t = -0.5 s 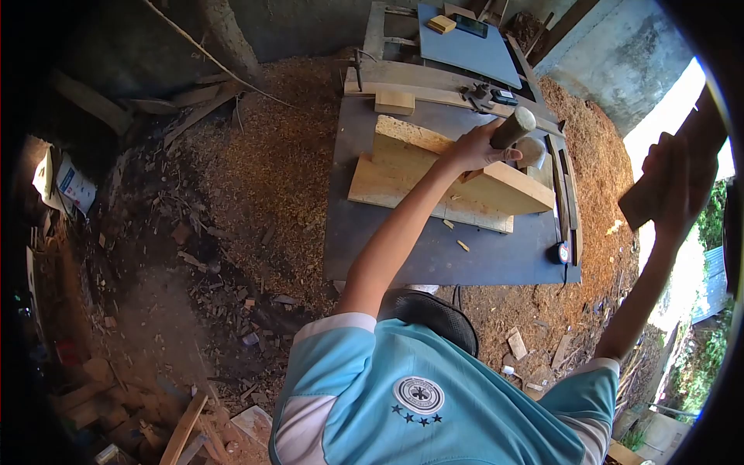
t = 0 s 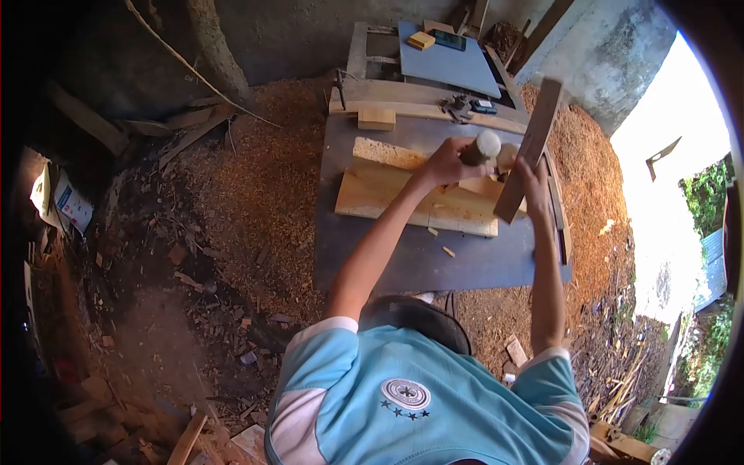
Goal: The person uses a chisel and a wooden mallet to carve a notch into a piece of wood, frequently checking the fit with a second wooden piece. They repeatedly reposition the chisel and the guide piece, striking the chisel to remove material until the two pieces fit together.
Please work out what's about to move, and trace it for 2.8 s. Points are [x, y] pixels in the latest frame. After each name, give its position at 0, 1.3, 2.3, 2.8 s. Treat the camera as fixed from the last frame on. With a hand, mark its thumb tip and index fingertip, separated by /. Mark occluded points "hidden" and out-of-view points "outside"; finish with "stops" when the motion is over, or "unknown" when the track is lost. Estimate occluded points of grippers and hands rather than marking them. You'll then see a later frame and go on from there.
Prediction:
wooden-handled chisel: [474, 156] [351, 181] [453, 168] [449, 183]
long wooden bar mallet: [529, 151] [440, 260] [470, 196] [473, 197]
notched yellow wooden board: [432, 174] [438, 200] [477, 197] [477, 197]
left hand: [491, 171]/[489, 158] [313, 152]/[317, 157] [463, 159]/[456, 149] [460, 183]/[455, 176]
right hand: [520, 159]/[520, 153] [468, 246]/[477, 241] [473, 224]/[485, 215] [470, 219]/[484, 213]

